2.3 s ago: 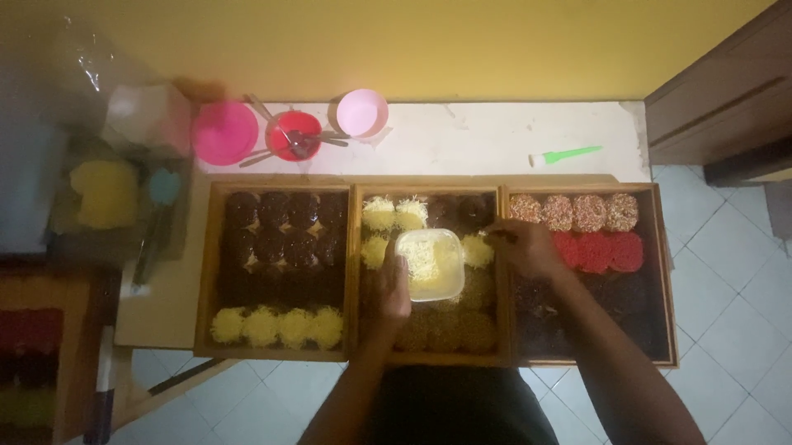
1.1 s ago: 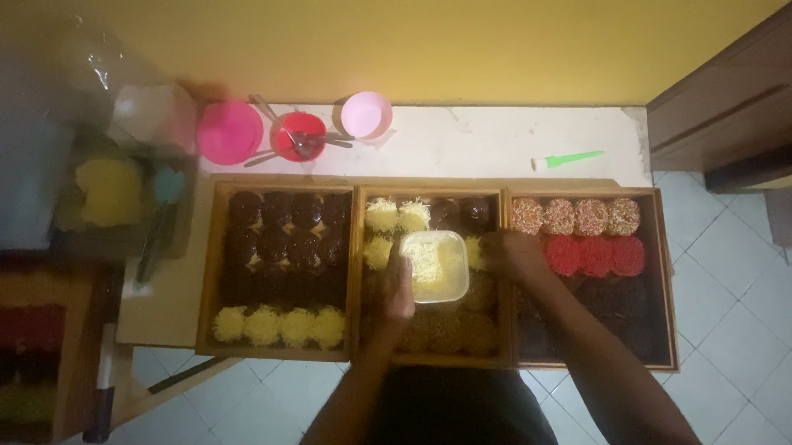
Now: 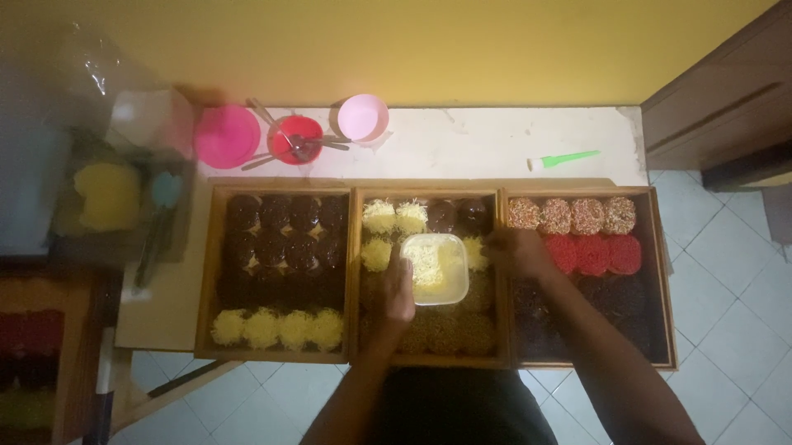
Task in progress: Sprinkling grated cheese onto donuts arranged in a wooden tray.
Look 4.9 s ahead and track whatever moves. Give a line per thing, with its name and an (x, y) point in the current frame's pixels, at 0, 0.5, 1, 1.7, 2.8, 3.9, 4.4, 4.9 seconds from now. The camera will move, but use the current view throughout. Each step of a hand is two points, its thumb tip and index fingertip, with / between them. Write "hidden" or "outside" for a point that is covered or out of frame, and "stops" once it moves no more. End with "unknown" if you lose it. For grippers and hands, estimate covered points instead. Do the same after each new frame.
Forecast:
square plastic tub of grated cheese: (434, 268) (435, 270) (434, 271) (439, 267) (431, 270) (427, 271) (422, 275) (419, 295)
left hand: (407, 254)/(399, 237) (410, 256)/(399, 239) (409, 260)/(399, 243) (407, 253)/(401, 235) (401, 261)/(395, 239) (401, 263)/(394, 247) (392, 269)/(383, 251) (389, 295)/(381, 271)
right hand: (488, 259)/(484, 246) (497, 259)/(491, 241) (486, 250)/(486, 235) (478, 238)/(472, 224) (486, 274)/(492, 254) (499, 240)/(500, 228) (473, 246)/(474, 232) (417, 304)/(404, 278)

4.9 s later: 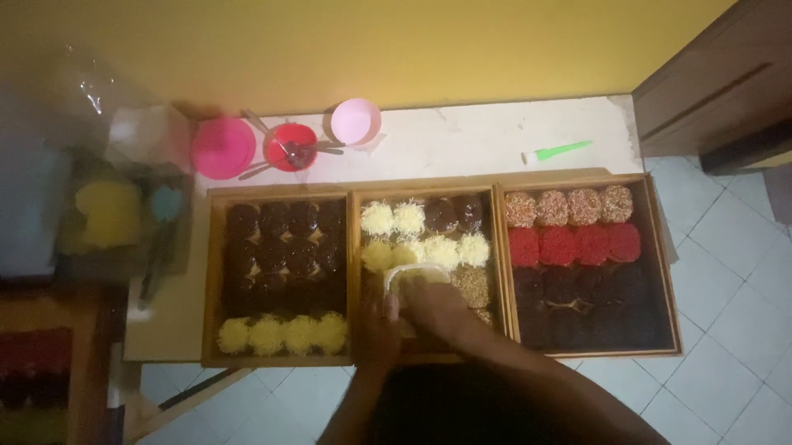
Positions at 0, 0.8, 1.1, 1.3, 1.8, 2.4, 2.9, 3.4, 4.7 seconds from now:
square plastic tub of grated cheese: (418, 293) (423, 292) (421, 289) (423, 285) (419, 250) (391, 253) stops
left hand: (389, 295)/(380, 271) (404, 302)/(392, 285) (394, 288)/(383, 263) (405, 280)/(392, 268) (396, 239)/(392, 225) (362, 251)/(359, 239) (362, 269)/(368, 270) (359, 263)/(357, 245) (358, 259)/(358, 244)
right hand: (417, 302)/(404, 277) (417, 309)/(405, 276) (419, 306)/(416, 310) (412, 306)/(424, 297) (421, 250)/(424, 240) (414, 212)/(420, 200) (425, 214)/(425, 206) (428, 220)/(427, 208) (438, 227)/(436, 223)

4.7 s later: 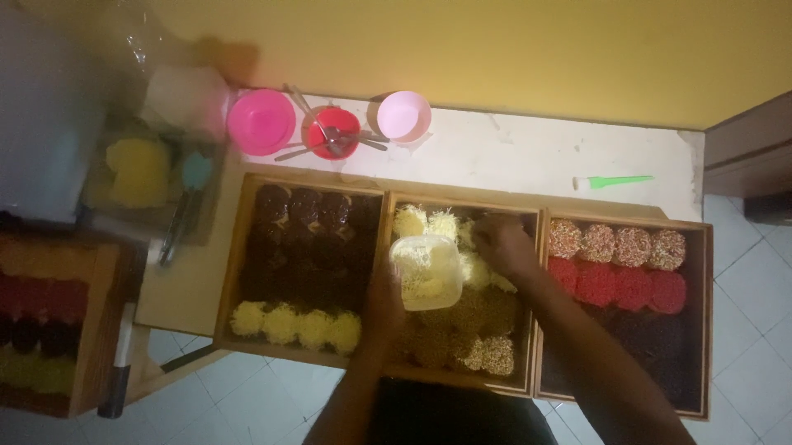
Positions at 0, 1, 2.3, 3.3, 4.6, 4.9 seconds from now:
square plastic tub of grated cheese: (426, 272) (429, 274) (458, 290) (436, 273) stops
left hand: (392, 269)/(392, 251) (394, 268)/(395, 246) (443, 281)/(430, 252) (405, 263)/(400, 241) (408, 268)/(403, 240) (406, 271)/(400, 243)
right hand: (476, 245)/(473, 239) (480, 242)/(477, 234) (455, 296)/(447, 295) (481, 233)/(478, 221) (488, 240)/(485, 225) (481, 242)/(477, 232)

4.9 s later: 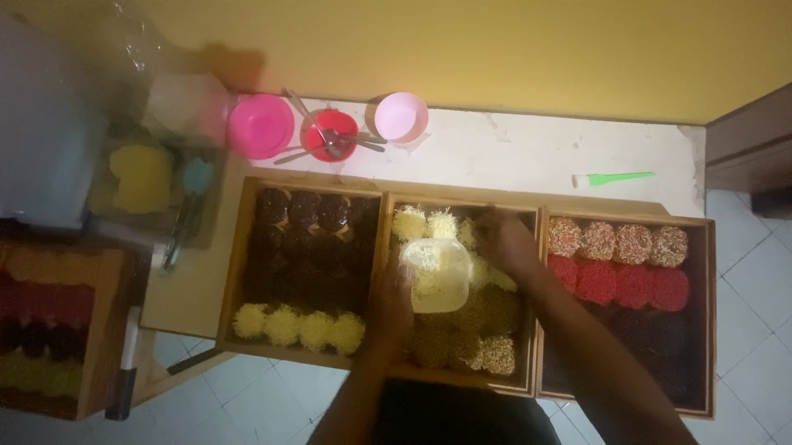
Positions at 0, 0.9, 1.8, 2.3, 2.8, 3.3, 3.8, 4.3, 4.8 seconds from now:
left hand: (402, 270)/(397, 242) (403, 269)/(397, 240) (405, 272)/(399, 247) (402, 266)/(395, 240) (424, 275)/(415, 250) (433, 282)/(411, 251) (431, 268)/(411, 246) (400, 268)/(393, 245) (400, 266)/(394, 241)
right hand: (478, 240)/(474, 230) (471, 229)/(469, 223) (483, 237)/(483, 232) (490, 219)/(484, 227) (439, 288)/(441, 267) (434, 297)/(434, 287) (436, 277)/(437, 274) (470, 245)/(476, 220) (477, 247)/(477, 215)

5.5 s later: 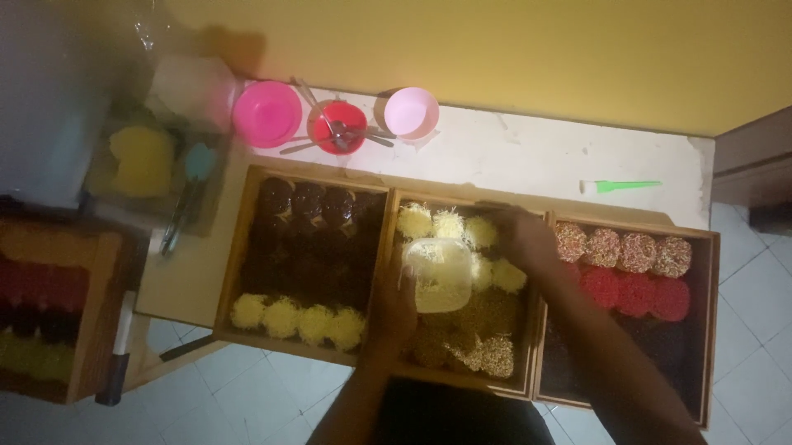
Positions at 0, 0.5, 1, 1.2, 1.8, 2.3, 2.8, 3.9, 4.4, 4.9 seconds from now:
square plastic tub of grated cheese: (437, 276) (439, 277) (439, 276) (439, 277) (439, 278) (441, 280) (440, 281) (455, 294) (463, 293) (464, 294)
left hand: (407, 270)/(401, 245) (408, 271)/(402, 239) (406, 272)/(401, 242) (404, 273)/(399, 246) (409, 273)/(404, 246) (414, 275)/(405, 250) (411, 275)/(404, 249) (423, 289)/(413, 257) (436, 292)/(430, 262) (437, 289)/(431, 259)
right hand: (476, 252)/(482, 220) (474, 255)/(480, 225) (473, 251)/(477, 218) (472, 256)/(474, 215) (486, 250)/(489, 224) (475, 248)/(476, 221) (489, 235)/(489, 220) (494, 237)/(496, 236) (437, 303)/(437, 289) (456, 303)/(446, 287)

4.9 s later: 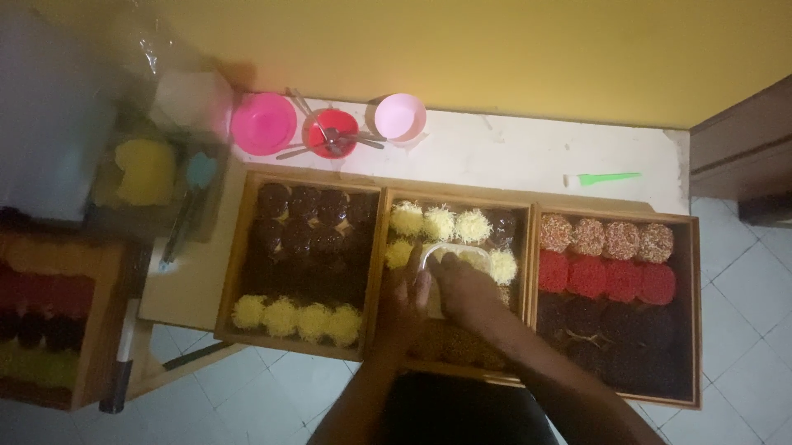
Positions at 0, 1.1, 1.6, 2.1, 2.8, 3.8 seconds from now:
square plastic tub of grated cheese: (453, 279) (449, 274) (451, 276) (433, 266) (424, 274) (431, 282)
left hand: (427, 276)/(421, 248) (432, 279)/(418, 246) (419, 280)/(439, 278) (410, 259)/(397, 239) (395, 268)/(386, 248) (401, 284)/(391, 254)
right hand: (446, 289)/(436, 276) (432, 294)/(426, 294) (429, 293)/(421, 290) (484, 241)/(469, 238) (479, 221)/(474, 216) (488, 224)/(482, 219)

